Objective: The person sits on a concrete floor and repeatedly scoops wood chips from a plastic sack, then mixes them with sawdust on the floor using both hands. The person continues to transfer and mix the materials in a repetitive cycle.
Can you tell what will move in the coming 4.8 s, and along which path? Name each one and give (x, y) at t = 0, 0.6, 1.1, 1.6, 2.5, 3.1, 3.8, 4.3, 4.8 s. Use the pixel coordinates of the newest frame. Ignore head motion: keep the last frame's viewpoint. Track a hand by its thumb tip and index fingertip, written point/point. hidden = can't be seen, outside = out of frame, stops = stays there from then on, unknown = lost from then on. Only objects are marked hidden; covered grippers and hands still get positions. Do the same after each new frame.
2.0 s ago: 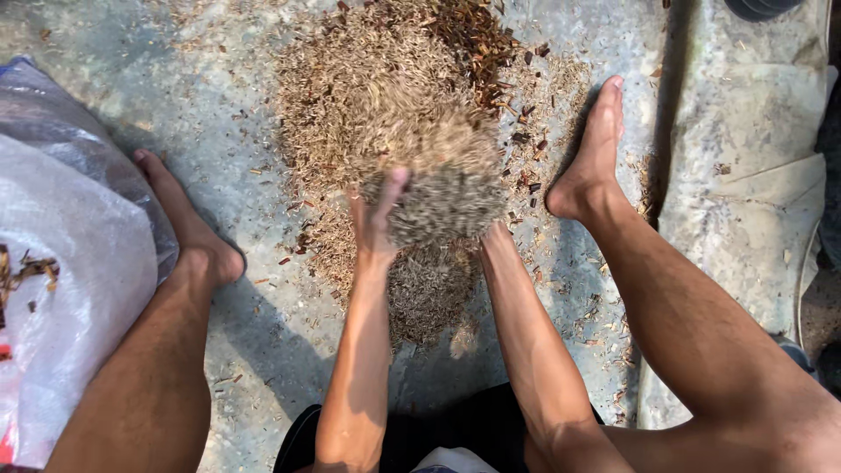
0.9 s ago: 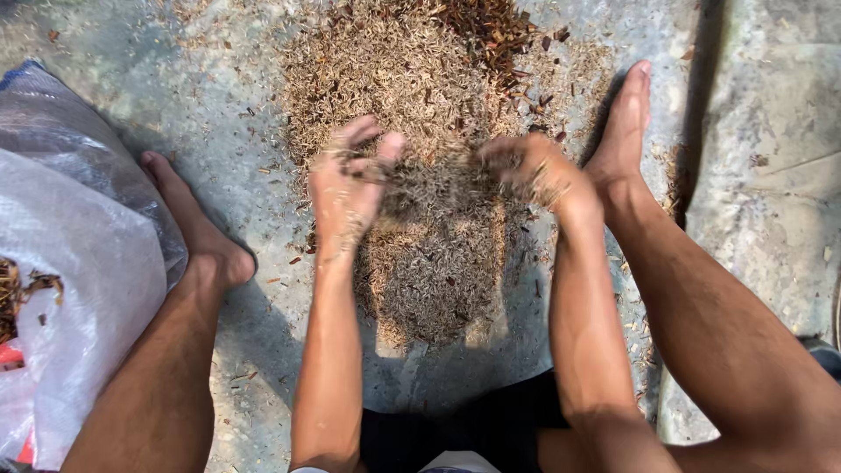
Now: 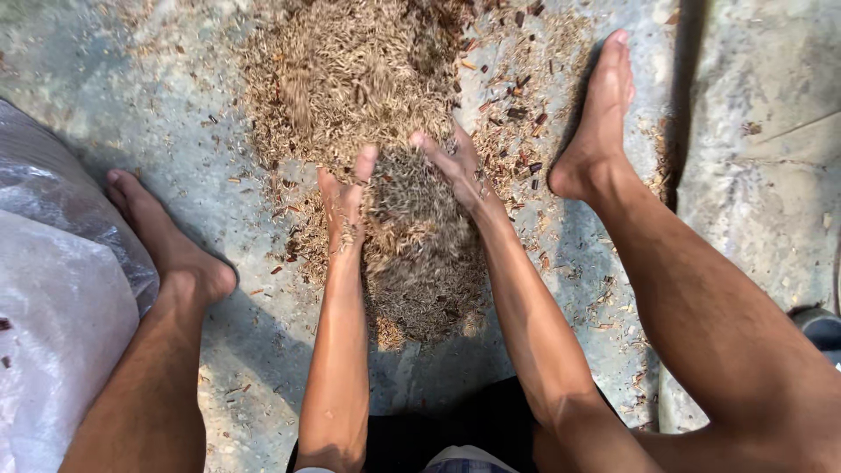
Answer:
pile of sawdust and wood chips: (388, 145) (415, 169) (416, 176) (405, 177) (406, 176) (406, 169) (378, 141) (397, 148) (404, 158)
left hand: (370, 154)/(324, 139) (369, 148)/(363, 157) (447, 160)/(406, 102) (435, 164)/(395, 108) (410, 205)/(364, 176) (436, 173)/(419, 157) (364, 134)/(304, 139) (366, 143)/(374, 176) (411, 152)/(408, 196)
right hand: (417, 142)/(455, 110) (657, 76)/(633, 87) (467, 193)/(458, 165) (447, 168)/(431, 156) (646, 75)/(643, 84) (644, 81)/(637, 94) (436, 73)/(451, 51) (446, 144)/(482, 120) (478, 111)/(494, 81)

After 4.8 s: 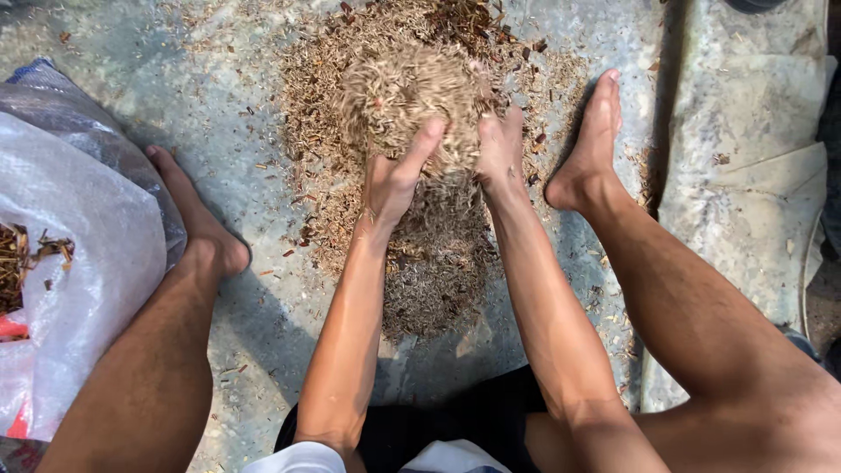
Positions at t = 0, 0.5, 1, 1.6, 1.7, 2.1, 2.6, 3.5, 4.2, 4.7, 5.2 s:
pile of sawdust and wood chips: (418, 145) (413, 151) (402, 162) (408, 165) (408, 167) (404, 155) (414, 178) (415, 145) (413, 160) (420, 174) (405, 151)
left hand: (427, 127)/(419, 175) (485, 140)/(423, 119) (351, 218)/(319, 203) (365, 209)/(348, 207) (363, 195)/(353, 195) (381, 154)/(361, 132) (305, 72)/(275, 69) (395, 13)/(383, 14) (413, 102)/(373, 91) unknown
right hand: (484, 110)/(499, 88) (468, 115)/(468, 106) (450, 313)/(492, 239) (614, 97)/(576, 111) (637, 81)/(603, 97) (469, 208)/(483, 198) (467, 24)/(479, 25) (444, 44)/(434, 57) (421, 133)/(453, 118) (428, 31)/(442, 8) outside

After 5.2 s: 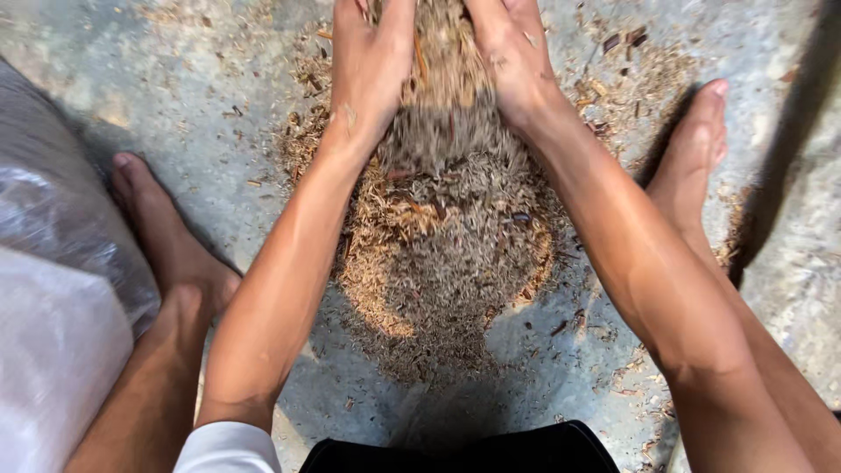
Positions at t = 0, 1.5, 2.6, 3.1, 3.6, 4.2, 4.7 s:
pile of sawdust and wood chips: (440, 164) (482, 216) (404, 264) stops
white plastic sack with blue and red stripes: (55, 276) (55, 276) outside outside outside outside outside
left hand: outside (550, 200)/(467, 99) (122, 430)/(81, 368) (159, 381)/(143, 354) (153, 374)/(149, 357) (155, 379)/(152, 366) (113, 428)/(63, 380)
right hand: outside (541, 222)/(623, 135) (229, 409)/(166, 397) (103, 367)/outside (121, 332)/(1, 261) (30, 355)/outside outside

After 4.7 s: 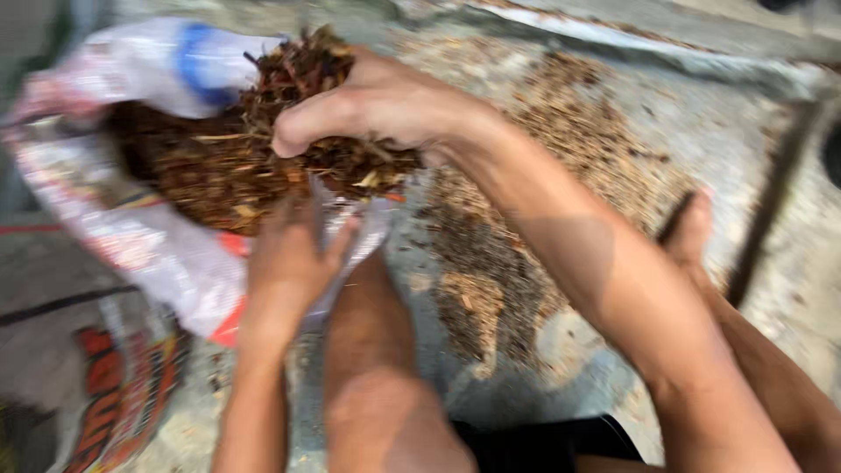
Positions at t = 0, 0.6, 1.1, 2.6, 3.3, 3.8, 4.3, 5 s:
white plastic sack with blue and red stripes: (197, 171) (242, 170) (205, 184) stops
handful of brown wood chips: (322, 112) (595, 177) hidden hidden hidden hidden hidden hidden
handful of brown wood chips: hidden hidden hidden hidden hidden (202, 140) (137, 68) (568, 231)
left hand: (355, 220)/(318, 192) (337, 211)/(298, 182) (242, 159)/(158, 116) (310, 141)/(245, 100) (305, 133)/(247, 100) (234, 160)/(187, 139) (202, 120)/(182, 111) (581, 259)/(564, 202)
right hand: (304, 146)/(314, 142) (590, 137)/(635, 118) (553, 163)/(568, 144) (242, 137)/(243, 113) (260, 126)/(257, 101) (395, 166)/(352, 155) (574, 202)/(527, 173) (649, 228)/(630, 211)

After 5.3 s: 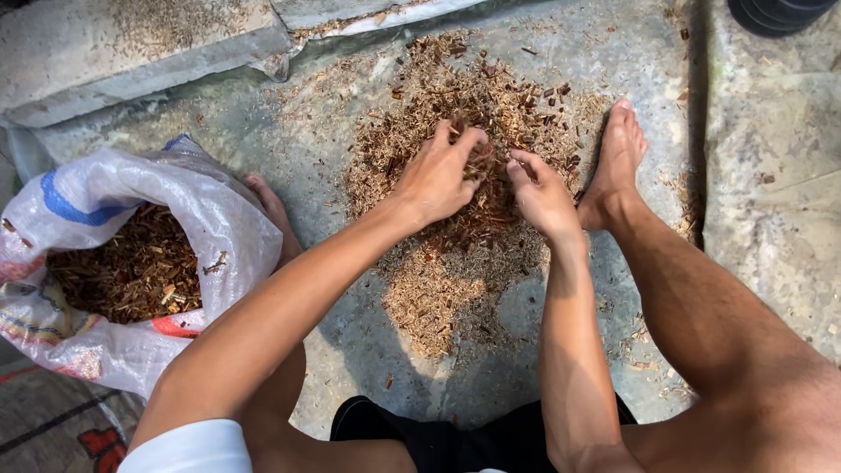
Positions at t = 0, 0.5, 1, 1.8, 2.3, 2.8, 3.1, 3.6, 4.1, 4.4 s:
white plastic sack with blue and red stripes: (138, 269) (138, 269) (138, 269) (138, 269) (191, 251) (154, 258) (140, 262) (153, 277) stops
handful of brown wood chips: hidden hidden hidden hidden hidden hidden (202, 281) (64, 249) (374, 139) (470, 144)
left hand: (463, 189)/(480, 143) (435, 197)/(474, 186) (407, 210)/(435, 154) (119, 349)/(19, 397) (189, 372)/(192, 371) (147, 374)/(152, 348) (125, 376)/(131, 350) (131, 378)/(129, 355) (161, 352)/(142, 338) (229, 293)/(216, 285)
right hand: (508, 161)/(509, 145) (478, 255)/(461, 198) (373, 336)/(319, 269) (167, 293)/(148, 297) (198, 309)/(168, 254) (218, 293)/(186, 273) (219, 289)/(194, 265) (81, 283)/(102, 241) (371, 180)/(396, 98) (447, 154)/(482, 110)

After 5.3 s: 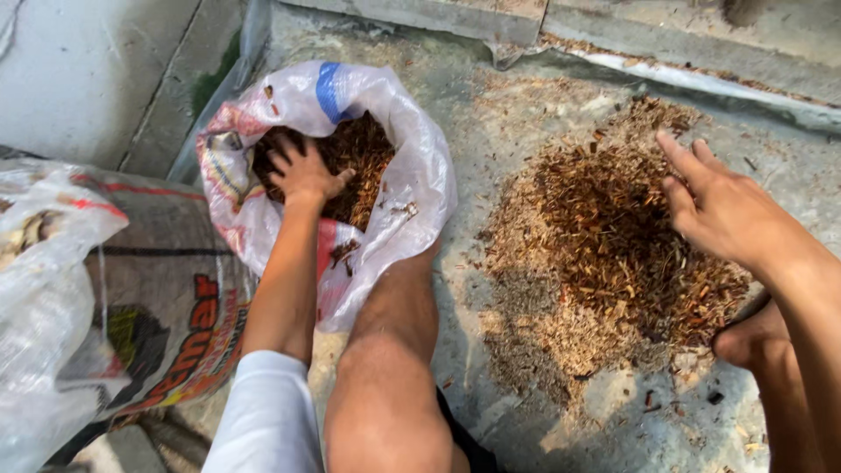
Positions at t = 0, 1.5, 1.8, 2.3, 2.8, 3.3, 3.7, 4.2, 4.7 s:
pile of sawdust and wood chips: (611, 250) (611, 250) (611, 250) (632, 233) (623, 234) (634, 232) stops
handful of brown wood chips: hidden (587, 195) (686, 214) hidden hidden hidden hidden hidden hidden
left hand: (355, 175)/(302, 130) (583, 230)/(587, 182) (705, 229)/(697, 183) (633, 260)/(635, 233) (645, 270)/(606, 218) (662, 233)/(645, 234) (676, 236)/(658, 210) (671, 214)/(650, 222) (684, 213)/(690, 191)
right hand: (674, 196)/(667, 140) (781, 214)/(766, 193) (735, 251)/(732, 229) (648, 270)/(673, 255) (649, 301)/(631, 311) (687, 259)/(665, 267) (677, 259)/(659, 269) (673, 242)/(661, 237) (673, 240)/(651, 240)

